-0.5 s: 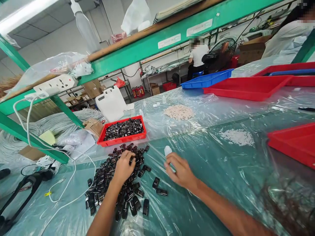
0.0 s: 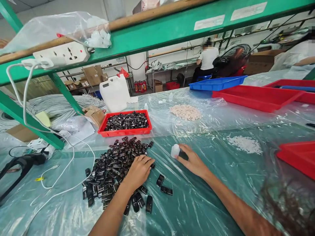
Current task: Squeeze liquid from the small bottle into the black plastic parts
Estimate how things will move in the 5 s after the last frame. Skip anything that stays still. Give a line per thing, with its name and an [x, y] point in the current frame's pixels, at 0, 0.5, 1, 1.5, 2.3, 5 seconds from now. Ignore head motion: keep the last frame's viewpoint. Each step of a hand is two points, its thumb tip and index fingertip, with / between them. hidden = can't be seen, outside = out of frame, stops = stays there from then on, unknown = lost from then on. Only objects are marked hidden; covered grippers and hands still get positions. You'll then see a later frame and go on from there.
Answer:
small translucent squeeze bottle: [175, 151] [163, 166] [164, 166] [167, 168] [169, 169] [169, 155]
right hand: [177, 153]/[174, 147] [165, 170]/[162, 160] [168, 169]/[161, 162] [169, 173]/[163, 167] [173, 175]/[172, 165] [173, 157]/[171, 154]

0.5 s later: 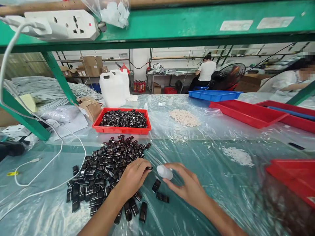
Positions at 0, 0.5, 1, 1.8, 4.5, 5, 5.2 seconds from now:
small translucent squeeze bottle: [165, 172] [166, 172] [171, 175] [174, 176] [171, 160] stops
black plastic shell: [149, 168] [149, 168] [152, 168] [154, 172] hidden hidden hidden
left hand: [150, 169]/[151, 168] [151, 169]/[153, 168] [151, 169]/[155, 168] [153, 172]/[157, 172] unknown
right hand: [166, 176]/[163, 165] [169, 176]/[163, 167] [171, 181]/[166, 173] [175, 183]/[178, 173] [175, 163]/[172, 159] [174, 160]/[170, 156] [172, 161]/[171, 159]

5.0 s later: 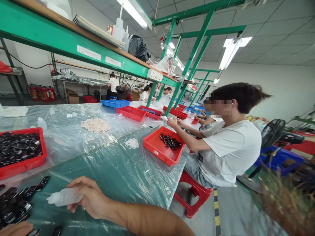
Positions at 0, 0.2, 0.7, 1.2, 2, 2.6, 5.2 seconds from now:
small translucent squeeze bottle: [65, 197] [65, 198] [64, 218] [67, 217] [68, 223] [88, 176] [72, 193]
right hand: [72, 194]/[69, 190] [68, 197]/[72, 192] [55, 223]/[60, 209] [57, 224]/[58, 217] [63, 231]/[48, 233] [85, 178]/[84, 176] [51, 229]/outside

